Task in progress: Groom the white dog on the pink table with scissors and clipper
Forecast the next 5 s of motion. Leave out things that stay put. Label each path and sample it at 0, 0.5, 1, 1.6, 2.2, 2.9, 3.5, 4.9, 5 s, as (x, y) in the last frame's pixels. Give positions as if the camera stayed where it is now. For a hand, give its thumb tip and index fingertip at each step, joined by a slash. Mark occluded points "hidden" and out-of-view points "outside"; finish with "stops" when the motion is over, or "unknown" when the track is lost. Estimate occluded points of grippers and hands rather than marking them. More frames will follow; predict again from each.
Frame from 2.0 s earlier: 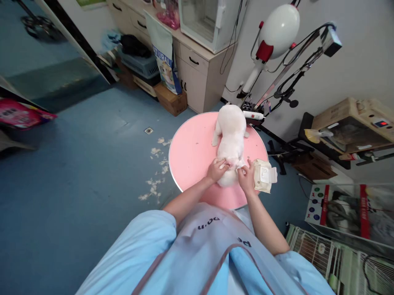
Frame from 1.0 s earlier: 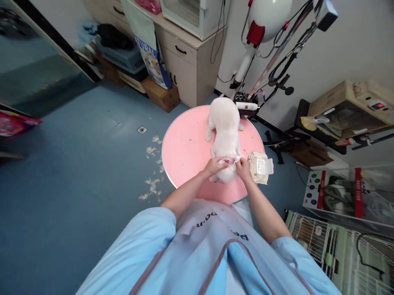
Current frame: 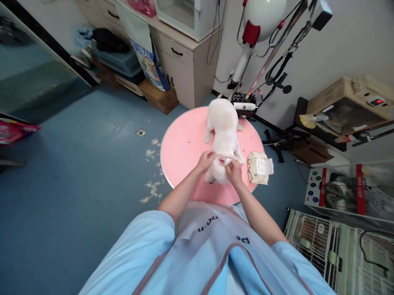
white wet wipe: (228, 162) (228, 162) (225, 155) (220, 152) (218, 149) (220, 151) (222, 160) (237, 165) (229, 166)
left hand: (218, 157)/(219, 155) (222, 155)/(221, 158) (220, 153)/(220, 156) (215, 156)/(215, 160) (215, 149)/(213, 154) (216, 152)/(215, 156) (219, 156)/(219, 159) (227, 166)/(227, 158) (228, 167)/(230, 159)
right hand: (227, 164)/(228, 167) (227, 163)/(227, 166) (222, 165)/(221, 158) (216, 162)/(216, 159) (214, 158)/(213, 156) (217, 162)/(216, 159) (222, 165)/(221, 167) (238, 163)/(236, 165) (232, 162)/(232, 165)

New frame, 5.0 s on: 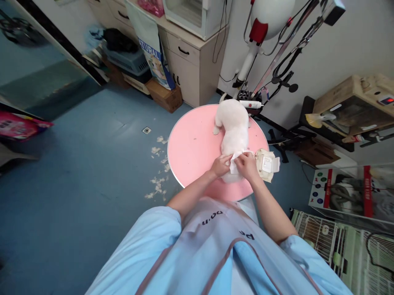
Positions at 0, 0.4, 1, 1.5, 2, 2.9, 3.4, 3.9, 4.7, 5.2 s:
white wet wipe: (235, 162) (243, 158) (240, 161) (236, 162) (234, 158) (227, 150) (224, 155) (227, 146) (223, 148) (232, 156)
left hand: (233, 163)/(235, 156) (237, 165)/(239, 160) (237, 166)/(237, 161) (232, 161)/(231, 155) (225, 152)/(225, 155) (223, 149)/(223, 150) (222, 151)/(222, 155) (224, 143)/(224, 146) (220, 145)/(219, 146) (223, 151)/(227, 151)
right hand: (238, 158)/(237, 161) (243, 159)/(244, 164) (237, 165)/(237, 168) (235, 164)/(232, 166) (233, 161)/(229, 161) (224, 156)/(223, 154) (222, 160)/(221, 156) (222, 154)/(222, 149) (221, 154)/(219, 151) (228, 160)/(227, 159)

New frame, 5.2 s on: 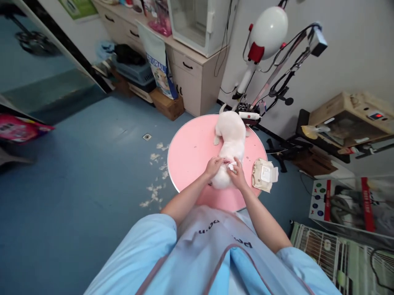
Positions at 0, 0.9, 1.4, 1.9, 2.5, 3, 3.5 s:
white wet wipe: (231, 166) (239, 170) (228, 170) (234, 170) (233, 182) (236, 171) (231, 176)
white dog: (232, 142) (233, 144) (231, 143) (232, 146) (227, 151) (230, 145) (229, 146)
left hand: (223, 160)/(226, 160) (232, 172)/(231, 164) (231, 174)/(229, 164) (227, 172)/(231, 165) (210, 151)/(211, 148) (223, 163)/(228, 161) (222, 162)/(218, 158)
right hand: (227, 169)/(226, 168) (241, 163)/(238, 164) (232, 172)/(229, 170) (236, 173)/(234, 174) (233, 175)/(233, 176) (237, 163)/(236, 164) (232, 167)/(228, 168)

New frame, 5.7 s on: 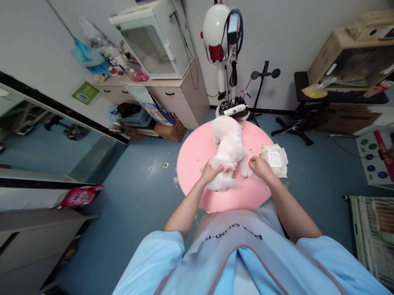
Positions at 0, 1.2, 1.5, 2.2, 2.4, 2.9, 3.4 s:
white wet wipe: hidden (229, 175) (226, 181) (226, 162) (219, 163) (227, 170) (220, 167)
right hand: (249, 163)/(246, 163) (227, 163)/(226, 165) (229, 170)/(229, 170) (227, 159)/(225, 158) (219, 163)/(219, 163) (228, 163)/(225, 167) (224, 166)/(221, 170)

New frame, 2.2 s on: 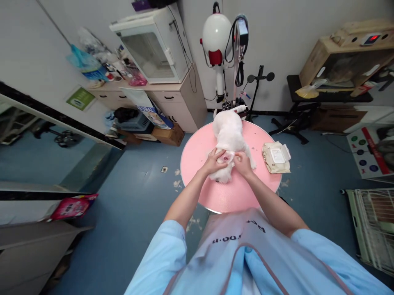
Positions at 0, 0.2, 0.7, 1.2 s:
white wet wipe: (231, 158) (225, 160) (233, 166) (226, 163)
right hand: (232, 155)/(231, 155) (226, 159)/(225, 159) (234, 159)/(231, 164) (230, 162)/(227, 166)

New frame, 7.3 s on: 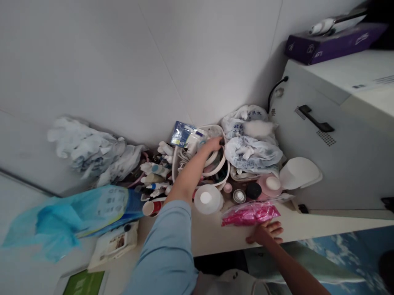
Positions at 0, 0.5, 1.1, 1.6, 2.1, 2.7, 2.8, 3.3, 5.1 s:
small packet of cotton swabs: hidden (199, 124) outside hidden hidden hidden hidden hidden hidden
left hand: (222, 146)/(225, 142) (189, 121)/(193, 125) outside unknown
right hand: (247, 241)/(266, 217) (246, 237)/(265, 215) outside unknown

